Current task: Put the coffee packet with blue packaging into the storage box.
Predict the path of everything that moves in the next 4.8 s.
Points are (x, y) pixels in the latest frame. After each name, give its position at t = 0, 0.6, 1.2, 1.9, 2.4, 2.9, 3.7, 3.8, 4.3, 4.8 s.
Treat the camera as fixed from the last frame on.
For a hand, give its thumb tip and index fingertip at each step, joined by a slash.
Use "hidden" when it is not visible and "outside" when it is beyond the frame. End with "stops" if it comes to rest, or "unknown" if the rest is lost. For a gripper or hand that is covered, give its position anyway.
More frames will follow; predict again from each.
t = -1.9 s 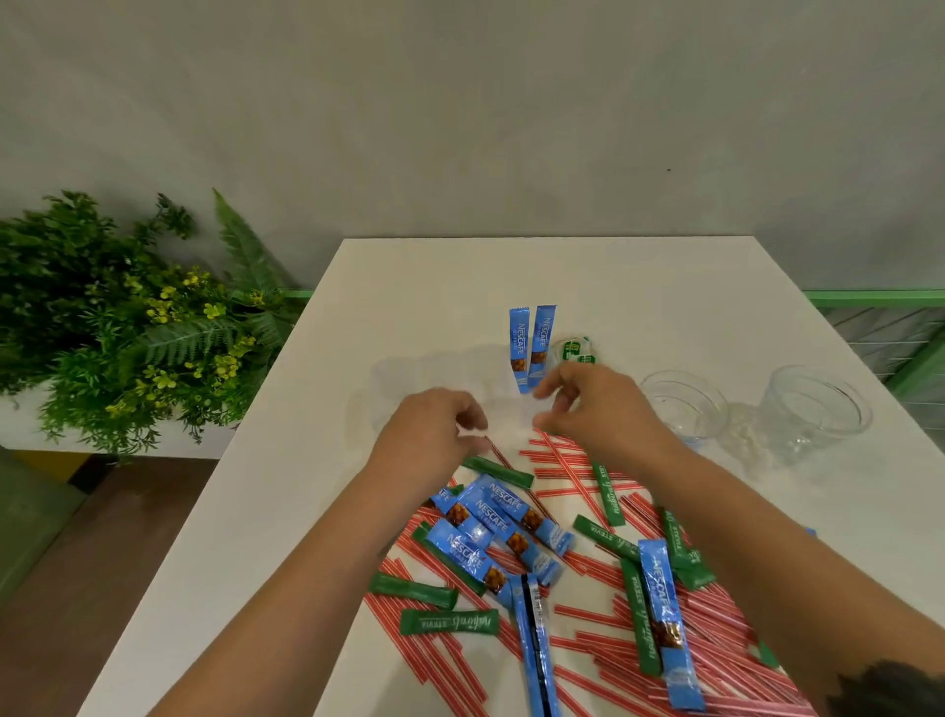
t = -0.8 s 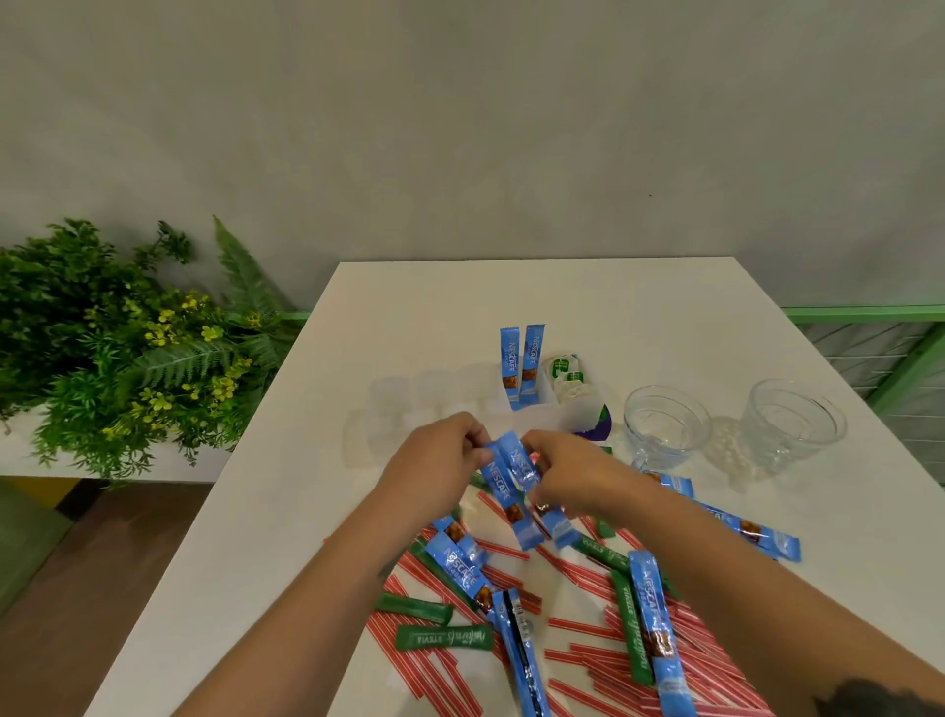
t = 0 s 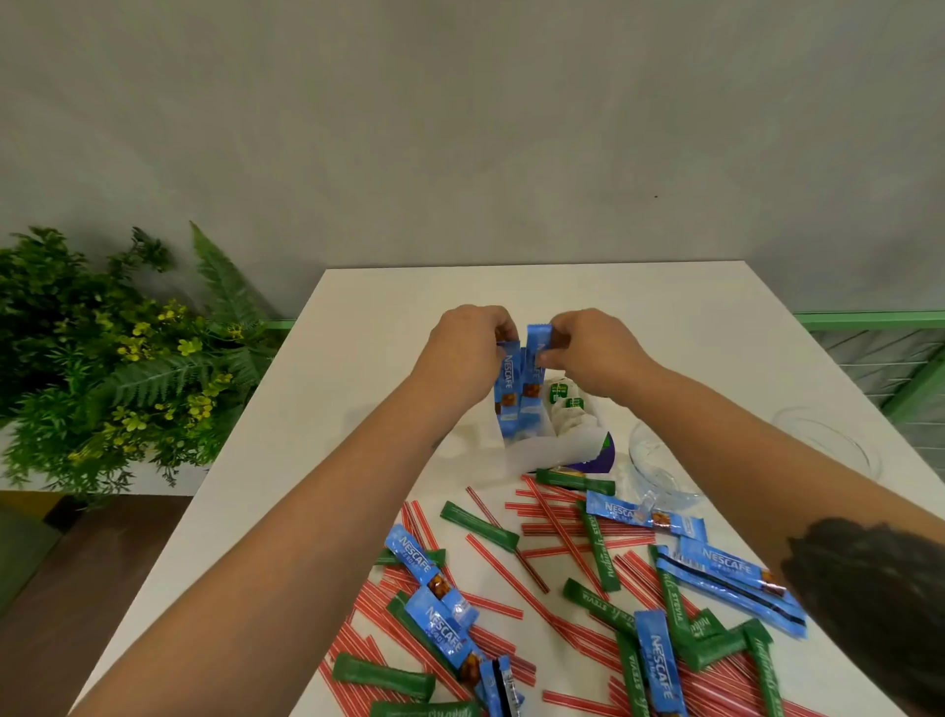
blue Nescafe coffee packet: (534, 371) (530, 390) (527, 391) (527, 391) (527, 391) (527, 391) hidden hidden hidden hidden
blue Nescafe coffee packet: (449, 636) (449, 636) (449, 636) (449, 636) (454, 636) (446, 608) (499, 384) (505, 386) (508, 399) (506, 397)
blue Nescafe coffee packet: (431, 575) (431, 575) (431, 575) (431, 575) (424, 570) (454, 557) (540, 379) (537, 383) (532, 396) (530, 394)
left hand: (496, 344)/(511, 338) (490, 370)/(491, 349) (486, 359)/(467, 336) (398, 524)/(391, 520) (449, 630)/(409, 581) (426, 581)/(416, 584) (486, 352)/(484, 349) (495, 355)/(492, 348) (500, 379)/(497, 371) (498, 384)/(488, 355)
right hand: (535, 356)/(542, 351) (532, 376)/(542, 369) (532, 373)/(561, 341) (446, 517)/(457, 503) (397, 566)/(417, 540) (426, 537)/(441, 532) (543, 363)/(551, 352) (538, 369)/(545, 359) (532, 394)/(534, 369) (542, 392)/(556, 354)

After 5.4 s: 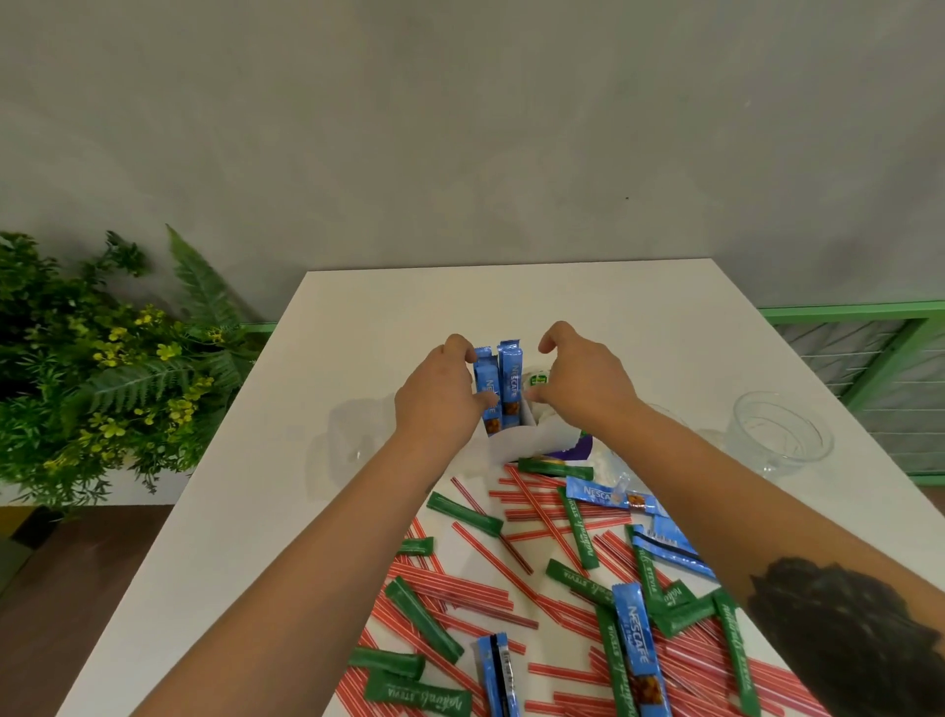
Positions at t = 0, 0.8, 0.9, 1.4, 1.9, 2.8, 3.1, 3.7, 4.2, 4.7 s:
blue Nescafe coffee packet: (614, 498) (614, 498) (614, 498) (618, 498) (597, 504) (500, 364) (495, 381) (491, 393) (492, 391) (493, 400)
blue Nescafe coffee packet: (673, 554) (673, 554) (673, 554) (662, 541) (700, 549) (544, 358) (520, 376) (513, 384) stops
left hand: (494, 390)/(473, 356) (581, 473)/(579, 453) (587, 471)/(581, 450) (587, 481)/(576, 469) (565, 467)/(577, 467) (490, 326)/(500, 306) (488, 355)/(497, 335) (483, 365)/(488, 337) (488, 369)/(489, 343) (481, 367)/(495, 342)
right hand: (525, 387)/(542, 345) (675, 477)/(683, 467) (686, 506)/(687, 498) (672, 541)/(660, 527) (682, 509)/(673, 509) (546, 345)/(551, 338) (518, 361)/(524, 357) (511, 385)/(521, 383) (521, 377)/(532, 353) (538, 380)/(554, 360)

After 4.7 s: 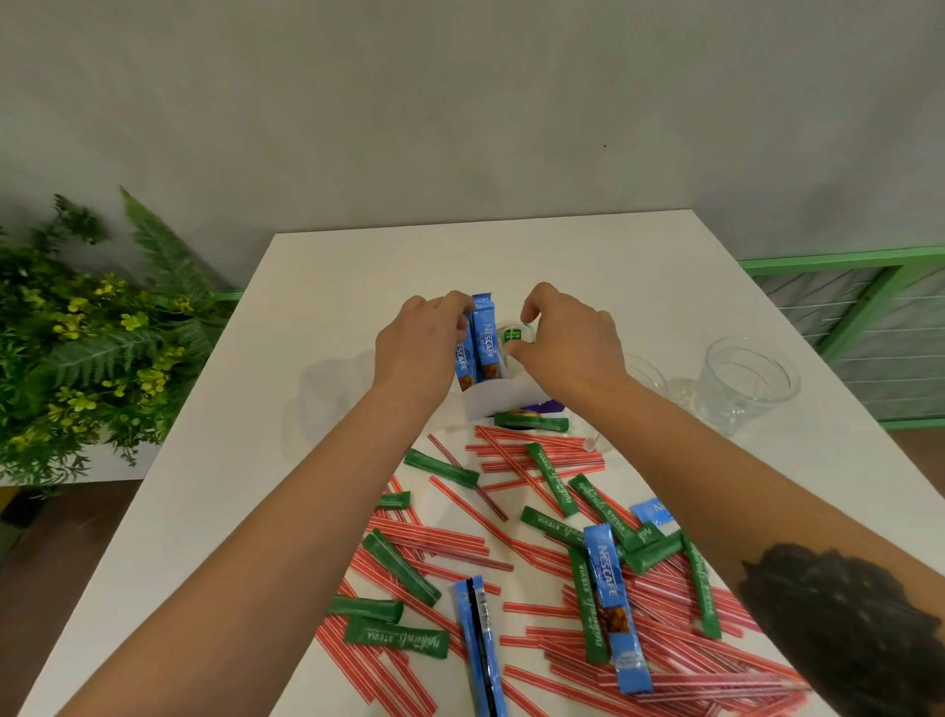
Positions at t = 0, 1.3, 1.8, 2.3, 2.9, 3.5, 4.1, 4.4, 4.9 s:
blue Nescafe coffee packet: (480, 648) (487, 630) (473, 593) (484, 431) (473, 339) (468, 354) hidden hidden hidden
blue Nescafe coffee packet: (616, 606) (609, 591) (606, 559) (561, 426) (498, 329) (489, 347) hidden hidden hidden
blue Nescafe coffee packet: (653, 513) (653, 513) (653, 513) (653, 513) (653, 513) (653, 513) (653, 513) (653, 513) (683, 512)
left hand: (452, 321)/(466, 295) (490, 594)/(471, 591) (473, 560)/(477, 536) (472, 407)/(469, 396) (462, 317)/(465, 304) (463, 344)/(456, 315) (522, 357)/(502, 330) (602, 400)/(589, 380) (668, 492)/(659, 464)
right hand: (509, 332)/(525, 311) (591, 580)/(620, 534) (598, 549)/(600, 536) (568, 414)/(567, 402) (502, 308)/(500, 297) (498, 345)/(501, 334) (544, 338)/(557, 319) (637, 373)/(645, 364) (682, 496)/(666, 467)

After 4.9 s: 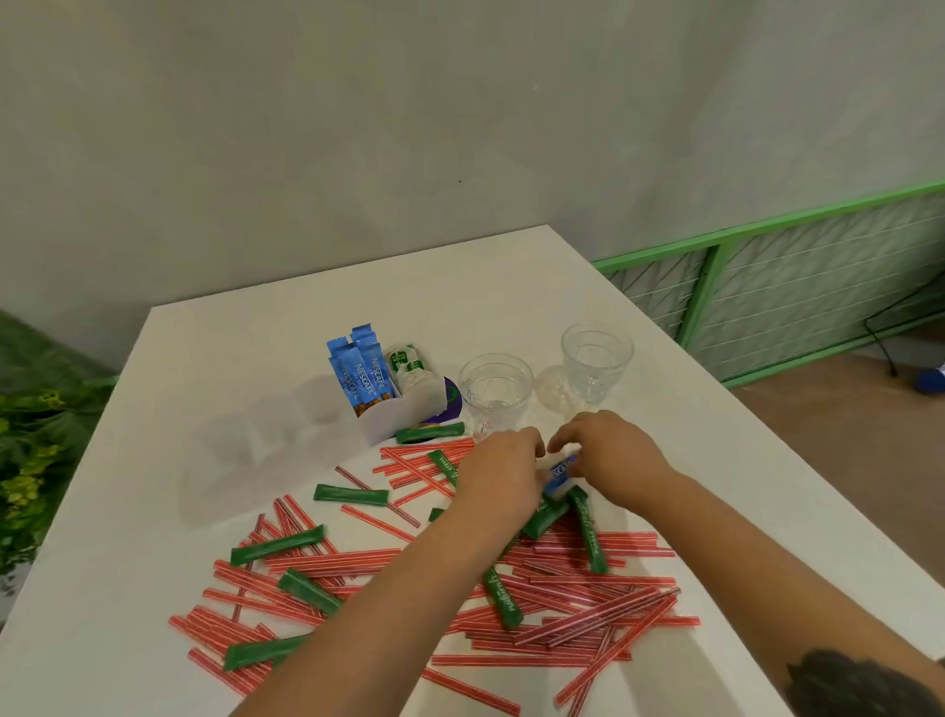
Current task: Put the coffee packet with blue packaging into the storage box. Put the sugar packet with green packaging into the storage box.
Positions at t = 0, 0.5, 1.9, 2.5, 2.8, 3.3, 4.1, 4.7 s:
blue Nescafe coffee packet: (560, 475) (560, 466) (363, 352) (362, 362) hidden hidden hidden hidden
green sugar packet: (444, 467) (444, 467) (444, 467) (444, 467) (444, 467) (444, 467) (446, 476) (302, 375)
green sugar packet: (499, 491) (499, 491) (499, 491) (499, 491) (499, 491) (499, 491) (494, 486) (359, 361)
left hand: (549, 462)/(540, 440) (558, 456)/(548, 451) (360, 361)/(365, 340) (367, 357)/(351, 325) (397, 377)/(389, 364) (449, 440)/(435, 428) (455, 463)/(436, 438) (290, 370)/(286, 355)
right hand: (564, 463)/(548, 443) (563, 458)/(549, 450) (374, 364)/(378, 350) (376, 361)/(386, 327) (416, 364)/(422, 342) (492, 432)/(503, 432) (508, 492)/(513, 488) (364, 340)/(352, 337)

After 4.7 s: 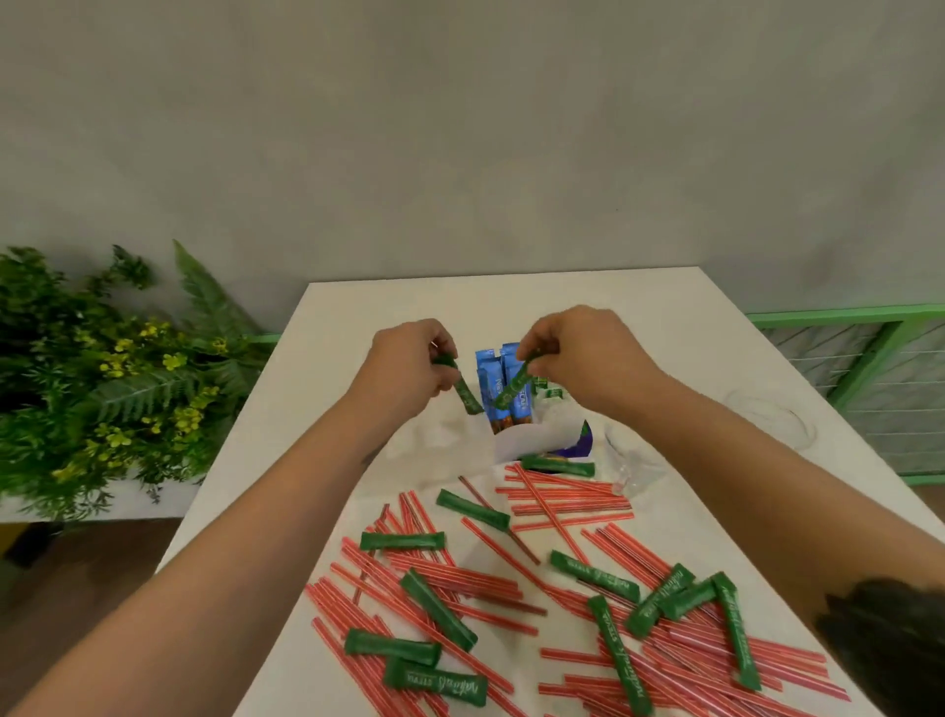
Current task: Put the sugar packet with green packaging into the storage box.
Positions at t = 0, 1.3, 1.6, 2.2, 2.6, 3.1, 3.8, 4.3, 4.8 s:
green sugar packet: (459, 383) (451, 409) stops
green sugar packet: (517, 381) (465, 403) stops
green sugar packet: (403, 541) (403, 541) (403, 541) (403, 541) (406, 541) (412, 521) (459, 507) (449, 462) (442, 386)
green sugar packet: (472, 510) (472, 510) (472, 510) (472, 510) (448, 501) (476, 513) (491, 504) (466, 450) (467, 359)
left hand: (450, 376)/(451, 360) (445, 382)/(440, 364) (443, 381)/(435, 354) (420, 481)/(425, 469) (380, 548)/(404, 522) (398, 515)/(401, 512) (450, 485)/(452, 487) (435, 444)/(439, 448) (426, 372)/(432, 374)
right hand: (533, 364)/(520, 357) (453, 367)/(450, 349) (449, 364)/(446, 345) (456, 460)/(452, 454) (452, 498)/(447, 483) (463, 483)/(445, 470) (468, 487)/(465, 457) (475, 441)/(474, 444) (500, 342)/(496, 342)

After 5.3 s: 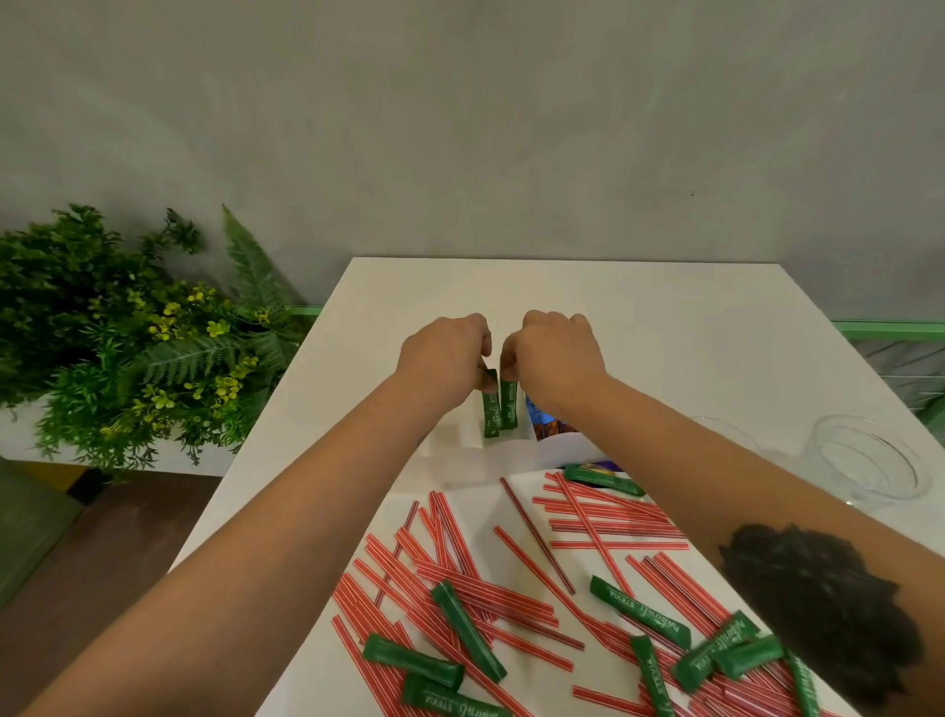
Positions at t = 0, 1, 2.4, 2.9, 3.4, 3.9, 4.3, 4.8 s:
green sugar packet: (413, 662) (413, 662) (431, 602) (437, 569) (466, 531) (463, 378) (491, 395) (489, 409)
green sugar packet: (468, 631) (468, 631) (475, 600) (552, 570) (549, 521) (544, 380) (513, 399) (509, 409)
left hand: (489, 379)/(483, 352) (498, 391)/(481, 361) (425, 609)/(441, 583) (451, 571)/(460, 559) (471, 536)/(477, 514) (467, 385)/(471, 369) (484, 368)/(497, 359) (483, 384)/(483, 374)
right hand: (509, 352)/(500, 354) (507, 375)/(505, 350) (475, 594)/(466, 585) (513, 535)/(528, 570) (554, 537)/(545, 524) (550, 382)/(553, 380) (528, 378)/(514, 365) (516, 376)/(513, 368)

